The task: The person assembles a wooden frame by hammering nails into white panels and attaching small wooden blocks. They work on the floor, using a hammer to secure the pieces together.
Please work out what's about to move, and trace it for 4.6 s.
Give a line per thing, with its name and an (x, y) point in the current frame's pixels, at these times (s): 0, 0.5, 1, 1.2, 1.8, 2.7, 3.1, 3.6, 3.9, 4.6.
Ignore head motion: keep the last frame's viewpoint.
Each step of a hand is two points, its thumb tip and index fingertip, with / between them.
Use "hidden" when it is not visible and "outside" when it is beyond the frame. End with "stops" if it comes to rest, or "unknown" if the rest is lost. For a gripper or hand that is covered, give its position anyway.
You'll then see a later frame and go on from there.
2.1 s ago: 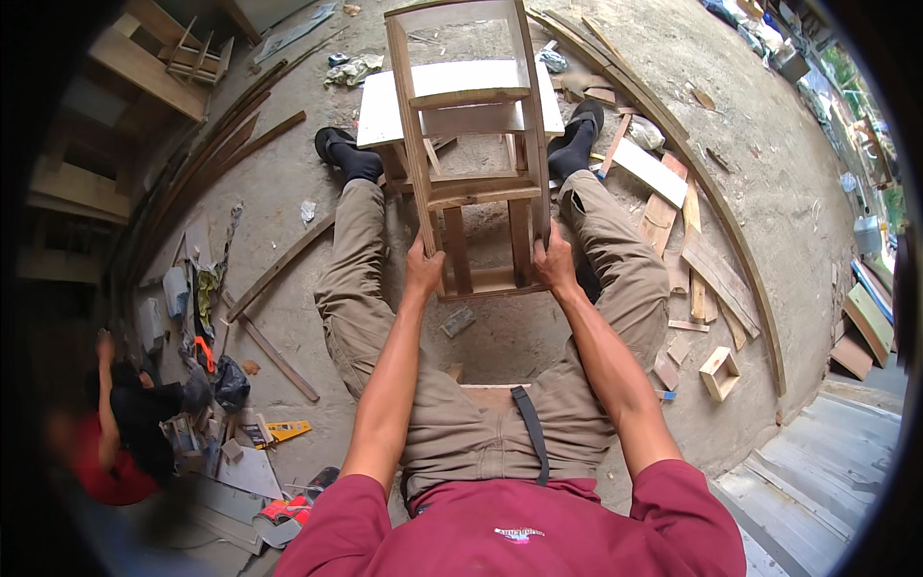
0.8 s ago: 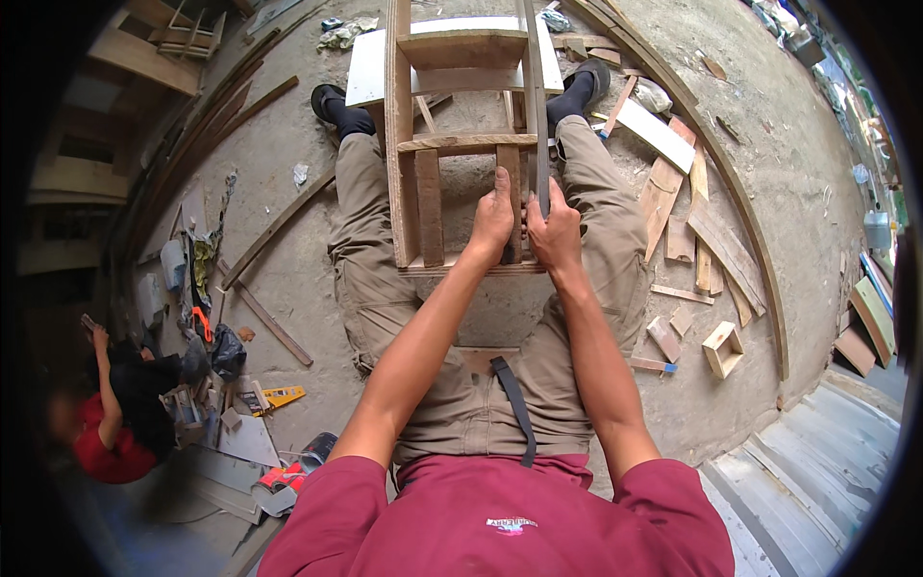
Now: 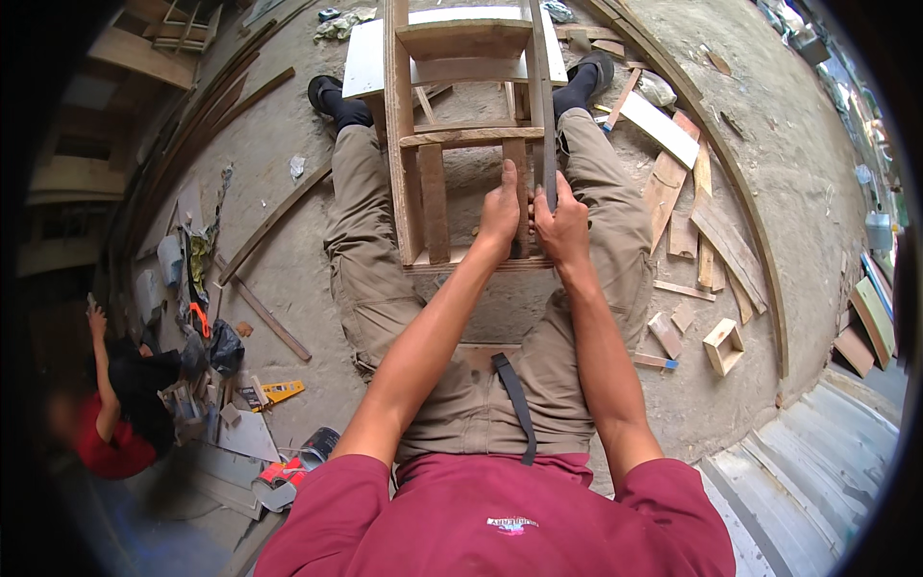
wooden shelf frame: (470, 118) (468, 119) (466, 112) (466, 106) (461, 104) (460, 106) (463, 108) (442, 112) (422, 111) (284, 31)
left hand: (511, 164)/(533, 197) (519, 193)/(514, 203) (520, 200)/(518, 201) (520, 191)/(515, 197) (530, 177)/(512, 191) (318, 197)/(335, 177) (365, 199)/(408, 189) (363, 240)/(398, 200) (344, 239)/(365, 197) (65, 139)/(120, 82)
right hand: (539, 190)/(550, 170) (537, 193)/(552, 173) (540, 184)/(565, 159) (544, 215)/(575, 179) (506, 259)/(560, 192) (520, 250)/(565, 184) (571, 194)/(556, 180) (498, 196)/(519, 178) (436, 105)/(458, 64) outside/(372, 8)

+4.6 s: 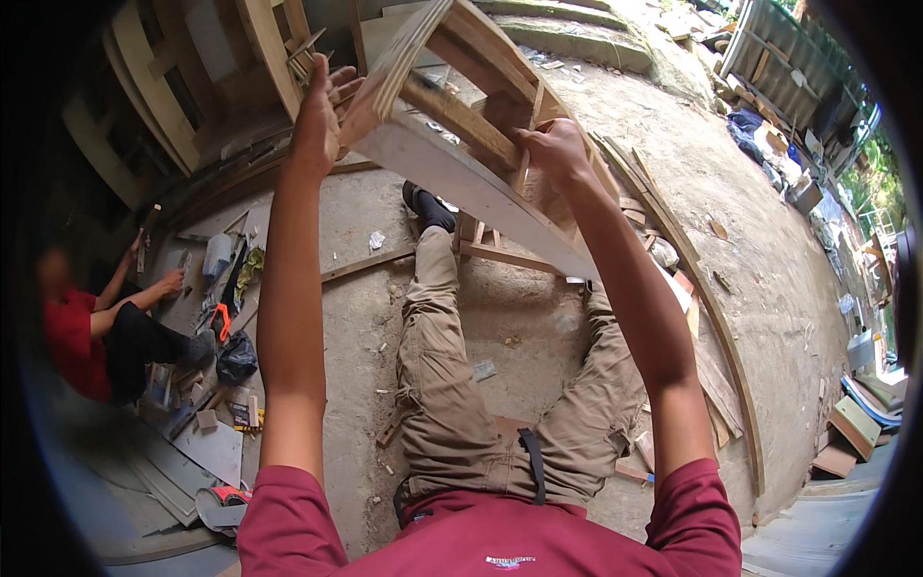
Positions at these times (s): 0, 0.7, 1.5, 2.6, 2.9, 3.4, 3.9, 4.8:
wooden shelf frame: (483, 137) (555, 248) (550, 284) stops
left hand: (330, 69)/(359, 77) (515, 263)/(487, 203) (485, 316)/(467, 297) (637, 372)/(644, 361) (641, 359)/(645, 351) (638, 367)/(643, 360) (567, 371)/(576, 364) (653, 382)/(660, 375)
right hand: (517, 137)/(525, 150) (538, 278)/(544, 276) (545, 342)/(539, 338) (621, 377)/(620, 377) (601, 357)/(601, 350) (602, 359)/(601, 360) (610, 358)/(609, 355) (599, 366)/(599, 362)

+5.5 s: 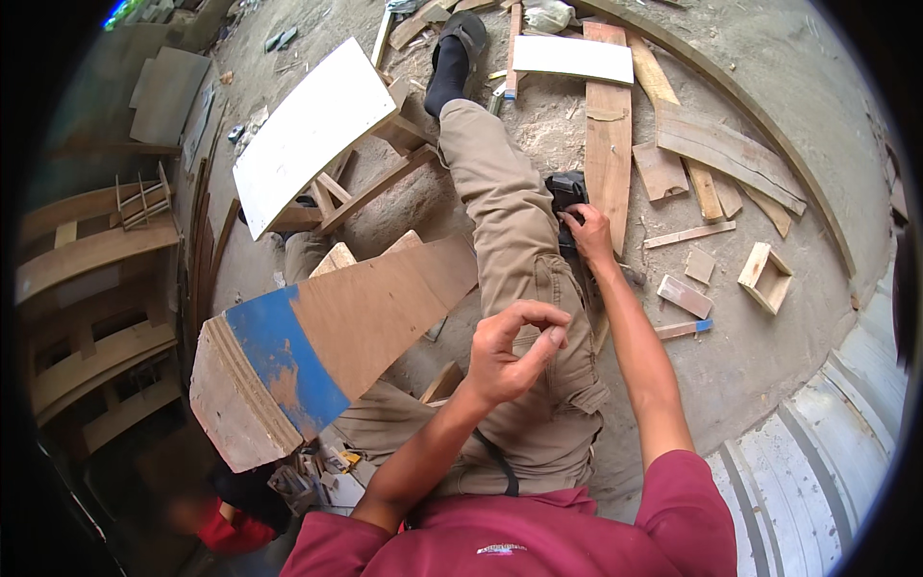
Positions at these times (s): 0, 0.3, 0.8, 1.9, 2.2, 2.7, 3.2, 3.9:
claw hammer with wooden handle: (611, 299) (611, 299) (612, 299) (517, 487) outside outside (189, 535) (188, 542)
small nail: hidden hidden hidden (554, 352) (374, 487) (221, 446) (235, 438) (240, 437)
left hand: (553, 329)/(558, 316) (506, 367)/(508, 356) (444, 387)/(440, 377) (466, 461)/(445, 454) (388, 491)/(361, 495) (230, 451)/(217, 444) (243, 442)/(232, 437) (246, 438)/(235, 436)
right hand: (562, 213)/(570, 210) (578, 202)/(581, 197) (613, 282)/(618, 280) (544, 370)/(555, 349) (383, 493)/(379, 478) (245, 547)/(229, 513) (184, 448)/(176, 417) (180, 463)/(152, 432)

